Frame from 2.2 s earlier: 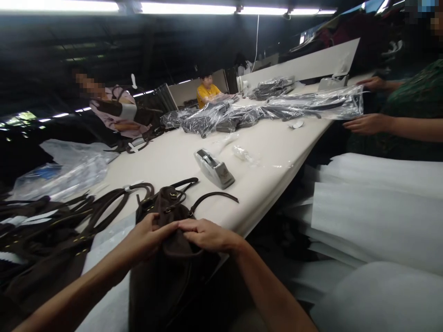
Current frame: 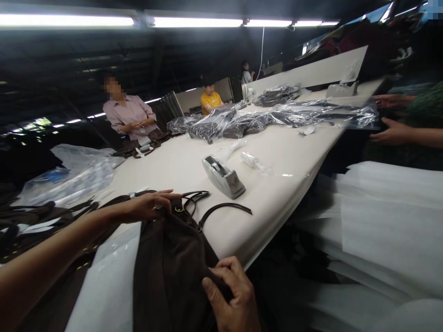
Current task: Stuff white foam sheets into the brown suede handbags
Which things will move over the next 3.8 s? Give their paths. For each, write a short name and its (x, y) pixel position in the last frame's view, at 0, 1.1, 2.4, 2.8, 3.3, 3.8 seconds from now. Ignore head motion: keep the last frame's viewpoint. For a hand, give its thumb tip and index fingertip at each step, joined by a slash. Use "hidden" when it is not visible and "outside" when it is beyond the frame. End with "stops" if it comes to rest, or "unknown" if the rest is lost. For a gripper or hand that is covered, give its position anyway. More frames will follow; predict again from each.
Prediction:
brown suede handbag with white band: (142, 277) (141, 278) (137, 275) (138, 275) (148, 274) (142, 292)
left hand: (164, 216)/(171, 214) (169, 211)/(172, 214) (169, 210)/(175, 208) (175, 209)/(180, 196) (185, 213)/(185, 199) (196, 215)/(194, 201)
right hand: (208, 281)/(204, 275) (193, 212)/(188, 210) (180, 204)/(181, 204) (202, 201)/(200, 194) (180, 217)/(176, 227) (183, 248)/(192, 218)

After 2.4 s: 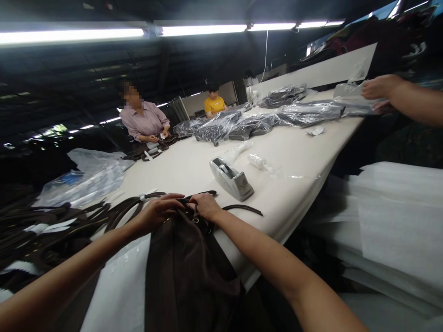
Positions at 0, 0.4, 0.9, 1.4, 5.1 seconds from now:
brown suede handbag with white band: (149, 277) (150, 276) (160, 276) (155, 294) (102, 270)
left hand: (179, 211)/(184, 209) (184, 211)/(189, 197) (194, 215)/(194, 201) (204, 217)/(202, 203) unknown
right hand: (189, 206)/(190, 206) (210, 203)/(208, 196) (190, 219)/(186, 228) (195, 250)/(202, 220) (169, 209)/(175, 207)

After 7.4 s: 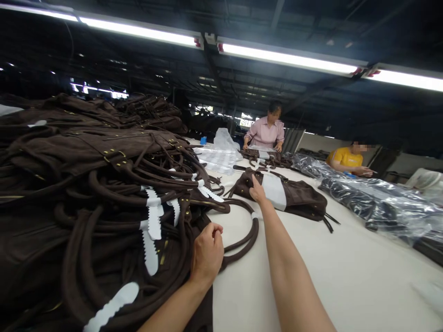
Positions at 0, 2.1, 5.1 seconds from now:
brown suede handbag: (97, 152) (68, 144) outside
left hand: (216, 232)/(223, 232) (128, 161)/(125, 155) outside
right hand: (253, 190)/(252, 175) outside/(245, 307) unknown

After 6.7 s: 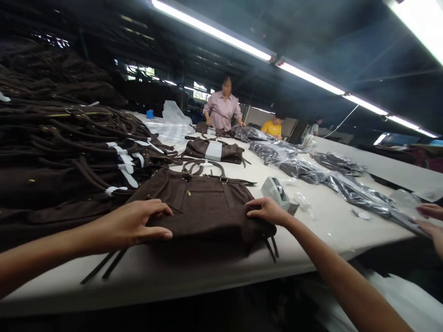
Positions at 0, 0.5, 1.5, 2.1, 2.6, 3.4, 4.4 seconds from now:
brown suede handbag: (197, 210) (194, 215) (197, 206) (194, 202) (196, 203) (199, 203) (212, 138)
left hand: (174, 232)/(173, 218) (177, 255)/(177, 243) (184, 190)/(184, 196) (165, 224)/(179, 223) (158, 233)/(183, 225) (180, 198)/(193, 188) unknown
right hand: (248, 215)/(244, 207) (245, 217)/(241, 210) (226, 210)/(231, 205) (248, 215)/(237, 207) (239, 237)/(228, 220) (250, 210)/(242, 200) (270, 120)/(273, 119)

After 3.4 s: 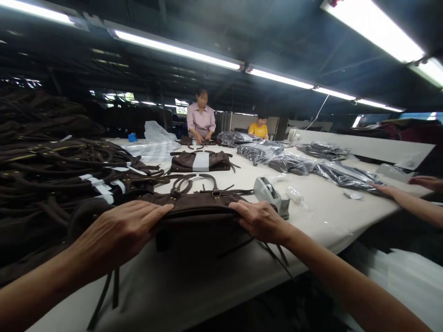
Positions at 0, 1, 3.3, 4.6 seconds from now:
brown suede handbag: (180, 221) (185, 151) (184, 228) (202, 227)
right hand: (237, 217)/(228, 207) (238, 124)/(242, 121) (266, 238)/(248, 224) (265, 261)/(260, 267)

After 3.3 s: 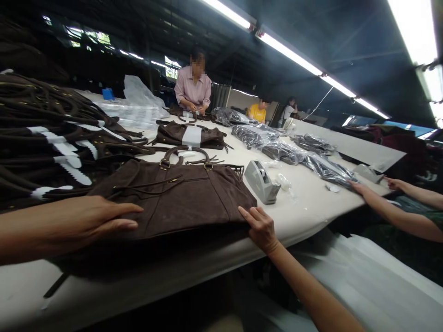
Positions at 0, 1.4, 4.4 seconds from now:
brown suede handbag: (170, 205) (191, 206) (194, 205)
left hand: (130, 218)/(141, 213) (195, 241)/(195, 249) (237, 186)/(230, 174)
right hand: (254, 222)/(238, 207) (253, 244)/(247, 248) (227, 177)/(228, 179)

